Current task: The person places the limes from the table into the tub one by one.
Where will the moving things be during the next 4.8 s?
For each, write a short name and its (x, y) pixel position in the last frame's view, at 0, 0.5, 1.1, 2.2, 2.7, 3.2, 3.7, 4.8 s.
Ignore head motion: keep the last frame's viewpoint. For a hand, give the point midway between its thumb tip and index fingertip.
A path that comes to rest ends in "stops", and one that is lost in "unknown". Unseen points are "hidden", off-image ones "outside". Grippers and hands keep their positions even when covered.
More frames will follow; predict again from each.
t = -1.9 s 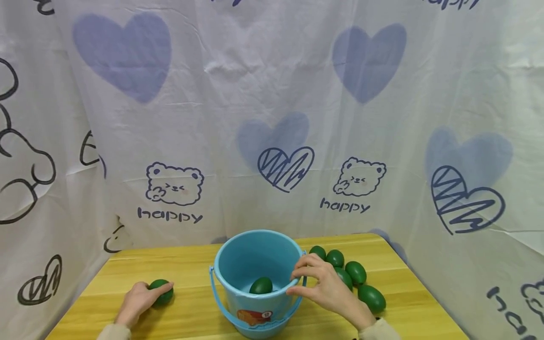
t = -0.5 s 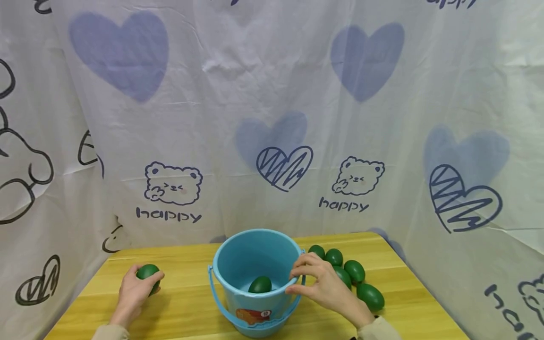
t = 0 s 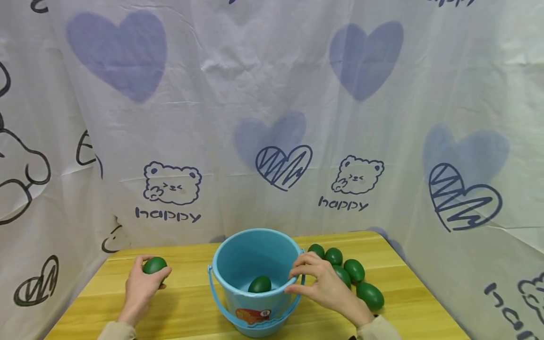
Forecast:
green lime: (155, 267) (163, 261) (177, 257) (201, 247) (207, 247) (210, 247) (214, 247) (242, 287)
left hand: (167, 258) (175, 253) (191, 249) (212, 238) (218, 238) (220, 238) (224, 239) (233, 245)

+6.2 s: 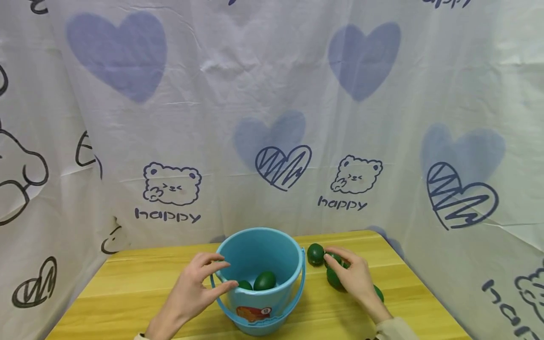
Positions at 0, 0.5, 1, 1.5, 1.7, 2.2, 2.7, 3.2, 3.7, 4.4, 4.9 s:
green lime: (377, 295) (377, 295) (377, 295) (367, 295) (368, 294) (370, 290) (375, 280) (358, 268) (338, 259) (320, 244) (304, 236)
left hand: (234, 271) (235, 281) stops
right hand: (319, 247) (346, 249) (361, 266) (360, 278) (359, 282) (360, 277) (360, 268) (341, 257) (323, 251) (304, 236) (293, 232)

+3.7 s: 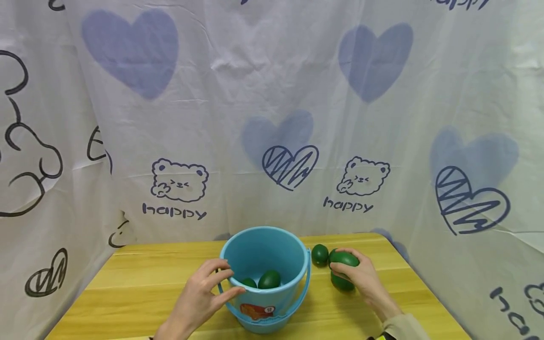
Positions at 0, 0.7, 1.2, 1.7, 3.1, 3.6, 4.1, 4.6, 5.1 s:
green lime: (344, 261) (326, 245) (310, 236) (297, 235) (253, 269) stops
right hand: (328, 252) (309, 236) (298, 232) (285, 231) (287, 227) (300, 226) (321, 229) (337, 234) (345, 242)

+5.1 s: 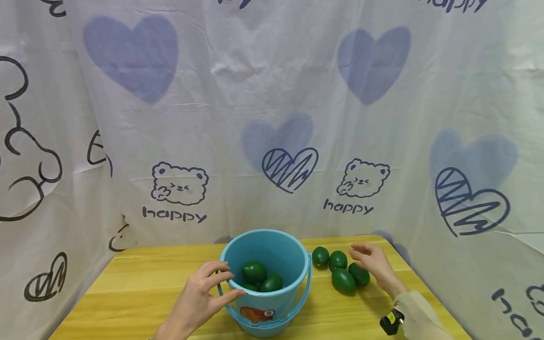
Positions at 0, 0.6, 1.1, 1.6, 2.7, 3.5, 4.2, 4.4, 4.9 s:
green lime: (359, 274) (359, 274) (359, 275) (359, 275) (368, 263) (360, 251) (343, 244) (338, 243) (325, 240)
right hand: (345, 244) (352, 250) (351, 261) (351, 264) (358, 251) (345, 241) (327, 235) (322, 235) (310, 232)

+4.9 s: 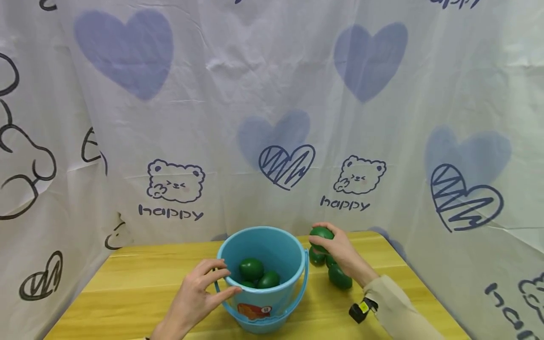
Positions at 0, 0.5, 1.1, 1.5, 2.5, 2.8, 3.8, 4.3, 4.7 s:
green lime: (321, 237) (314, 233) (299, 233) (291, 238) (281, 273) stops
right hand: (307, 229) (301, 226) (288, 228) (278, 233) (284, 230) (290, 230) (318, 237) (331, 241) (337, 250)

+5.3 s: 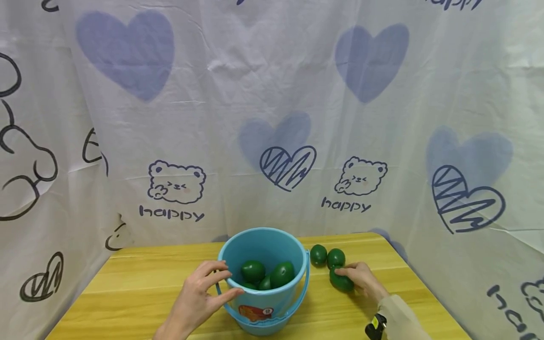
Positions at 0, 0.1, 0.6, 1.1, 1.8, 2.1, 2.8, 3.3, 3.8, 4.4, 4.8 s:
green lime: (342, 279) (341, 279) (340, 278) (340, 277) (340, 267) (339, 262) (333, 252) (326, 248) (321, 241) (312, 233) (301, 232)
right hand: (334, 264) (334, 265) (332, 270) (333, 269) (330, 257) (328, 254) (319, 241) (313, 237) (311, 234) (301, 228) (292, 227)

